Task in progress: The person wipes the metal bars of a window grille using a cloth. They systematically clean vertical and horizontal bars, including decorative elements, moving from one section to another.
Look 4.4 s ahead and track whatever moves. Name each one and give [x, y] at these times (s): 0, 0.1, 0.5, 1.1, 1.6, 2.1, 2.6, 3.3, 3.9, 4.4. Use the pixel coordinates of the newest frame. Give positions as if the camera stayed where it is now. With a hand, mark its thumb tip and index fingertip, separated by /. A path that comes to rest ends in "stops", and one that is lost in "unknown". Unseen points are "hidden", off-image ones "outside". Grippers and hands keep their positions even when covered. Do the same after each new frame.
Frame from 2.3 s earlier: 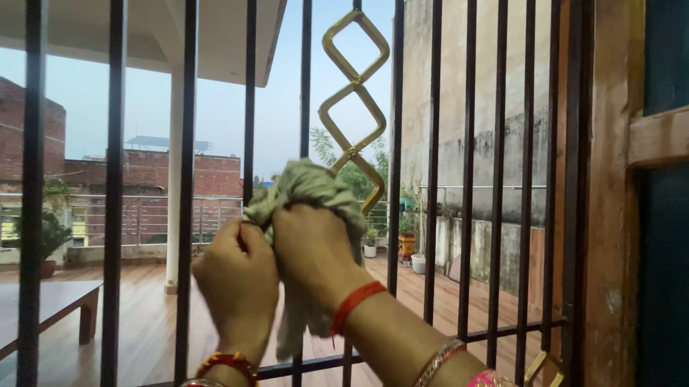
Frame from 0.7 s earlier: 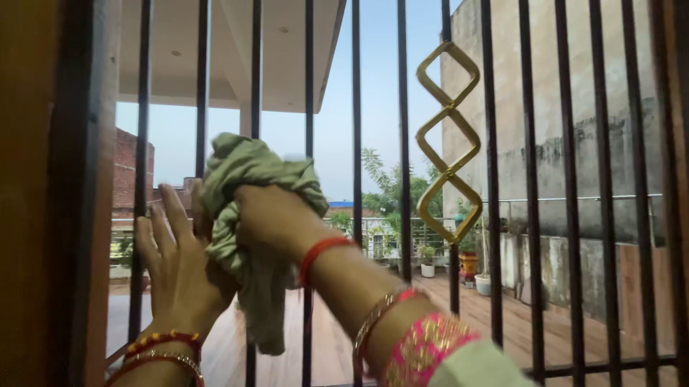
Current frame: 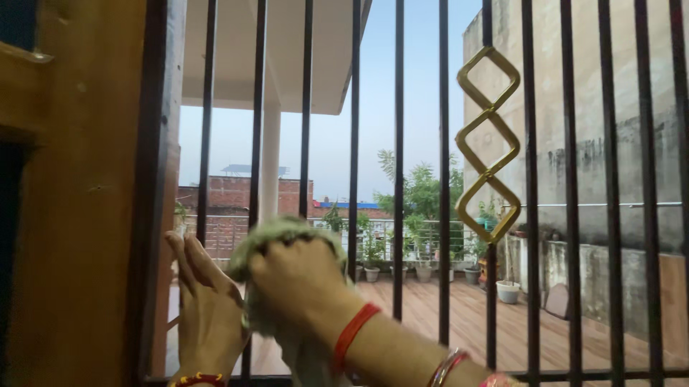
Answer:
light green cloth: [282, 253] [258, 228] [233, 233] [215, 286] [238, 320] [270, 366] [312, 307] [386, 261] [408, 364] [448, 245]
left hand: [246, 280]/[179, 234] [250, 285]/[185, 243] [248, 313]/[211, 286] [157, 330]/[155, 323] [210, 319]/[184, 306] [234, 289]/[229, 295] [293, 298]/[276, 296] [373, 253]/[357, 235] [378, 279]/[353, 259] [435, 257]/[418, 245]
right hand: [264, 283]/[275, 275] [248, 249]/[251, 249] [227, 265]/[227, 269] [206, 324]/[204, 319] outside/[189, 372] [238, 352]/[232, 343] [285, 361]/[287, 360] [373, 314]/[377, 310] [390, 361]/[386, 350] [454, 283]/[450, 278]

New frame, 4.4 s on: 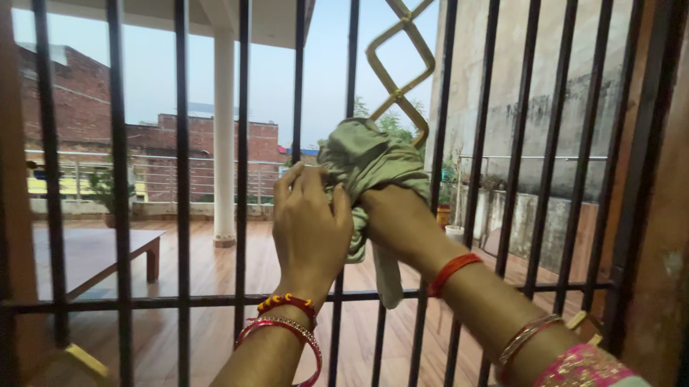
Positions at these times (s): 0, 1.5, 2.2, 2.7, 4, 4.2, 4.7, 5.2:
light green cloth: [368, 177] [423, 251] [466, 262] [490, 210] [515, 218] [519, 237] [556, 175] [537, 233]
left hand: [340, 187]/[325, 174] [404, 218]/[392, 201] [452, 233]/[445, 206] [464, 216]/[467, 166] [493, 209]/[490, 190] [511, 208]/[499, 188] [528, 161]/[532, 141] [509, 219]/[505, 214]
right hand: [370, 217]/[367, 213] [426, 265]/[426, 254] [467, 255]/[459, 241] [491, 240]/[490, 228] [523, 229]/[518, 216] [534, 227]/[531, 217] [551, 184]/[552, 171] [534, 236]/[536, 228]

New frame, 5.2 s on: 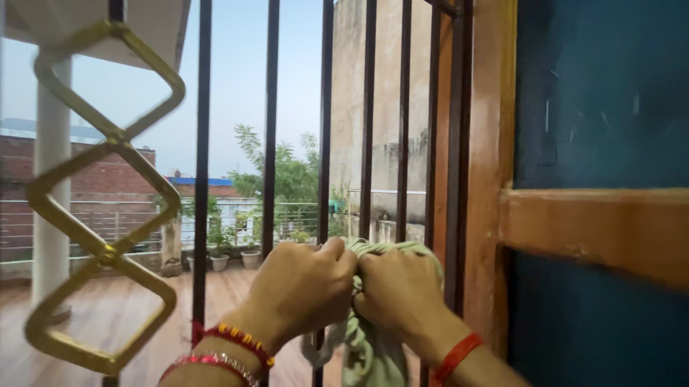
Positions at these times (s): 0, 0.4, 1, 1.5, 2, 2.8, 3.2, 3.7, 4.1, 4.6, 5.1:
light green cloth: [371, 285] [288, 241] [187, 243] [110, 274] [150, 261] [124, 337] [108, 343] [108, 344] [100, 349] outside [111, 375]
left hand: [337, 278]/[333, 272] [246, 209]/[239, 186] [70, 201]/[76, 166] [59, 208]/[37, 189] [70, 208]/[10, 155] outside [19, 221]/[10, 221] [31, 226]/[29, 231] [22, 231]/[21, 239] [19, 246]/[16, 252] [25, 268]/[24, 276]
right hand: [368, 290]/[371, 279] [278, 253]/[288, 243] [180, 306]/[184, 305] [118, 280]/[130, 279] [145, 305]/[144, 309] [108, 374]/[100, 354] outside outside outside outside outside

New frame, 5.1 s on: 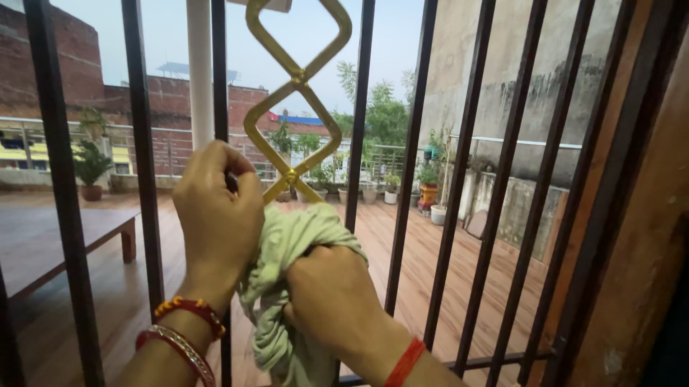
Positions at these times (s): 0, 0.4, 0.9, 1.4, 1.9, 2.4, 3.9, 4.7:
light green cloth: [293, 263] [324, 227] [374, 212] [457, 110] [488, 111] [489, 114] [642, 102] [653, 133]
left hand: [241, 170]/[242, 176] [256, 141]/[262, 129] [341, 160]/[339, 159] [449, 115]/[443, 64] [429, 80]/[421, 59] [438, 42]/[448, 17] [551, 105]/[533, 47] [577, 131]/[577, 114]
right hand: [296, 300]/[304, 293] [322, 231]/[333, 221] [361, 209]/[354, 184] [449, 106]/[449, 98] [506, 75]/[497, 65] [447, 95]/[497, 6] [565, 110]/[646, 25] [590, 155]/[627, 101]

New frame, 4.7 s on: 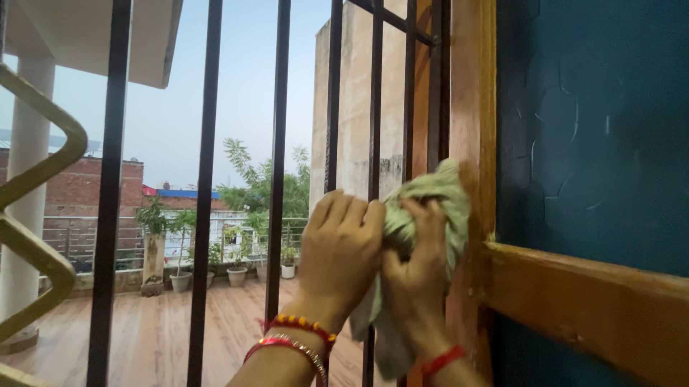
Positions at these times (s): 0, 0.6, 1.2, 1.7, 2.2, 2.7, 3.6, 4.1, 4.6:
light green cloth: [422, 226] [418, 247] [409, 286] [397, 345] [399, 345] [401, 315] [408, 295] [402, 277] [379, 280]
left hand: [375, 226]/[373, 211] [384, 253]/[374, 239] [372, 297]/[370, 274] [372, 308]/[356, 292] [383, 289]/[370, 283] [386, 259]/[373, 254] [385, 264]/[381, 238] [361, 291]/[366, 242] [351, 323]/[339, 245]
right hand: [389, 243]/[402, 201] [393, 261]/[415, 227] [390, 287]/[417, 245] [376, 348]/[410, 308] [388, 330]/[412, 292] [396, 299]/[412, 265] [403, 280]/[415, 246] [393, 276]/[421, 238] [363, 302]/[360, 266]

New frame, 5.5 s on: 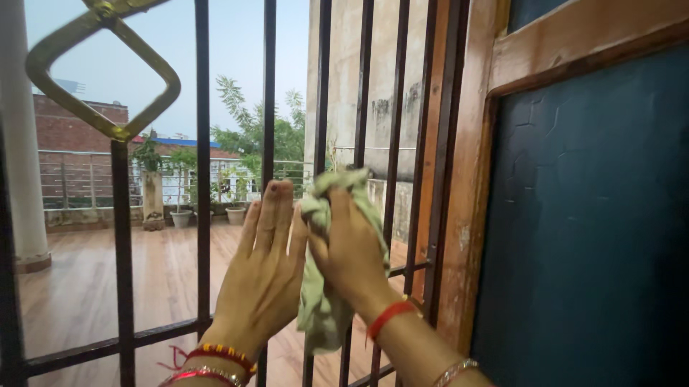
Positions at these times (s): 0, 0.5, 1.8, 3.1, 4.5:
light green cloth: [336, 236] [320, 236] [216, 210] [193, 202] [59, 254]
left hand: [295, 253]/[294, 201] [267, 253]/[253, 194] [168, 255]/[155, 250] [163, 281]/[160, 286] [20, 293]/outside
right hand: [309, 227]/[326, 196] [281, 213]/[292, 177] [179, 236]/[171, 196] [138, 217]/[124, 202] outside/[10, 247]

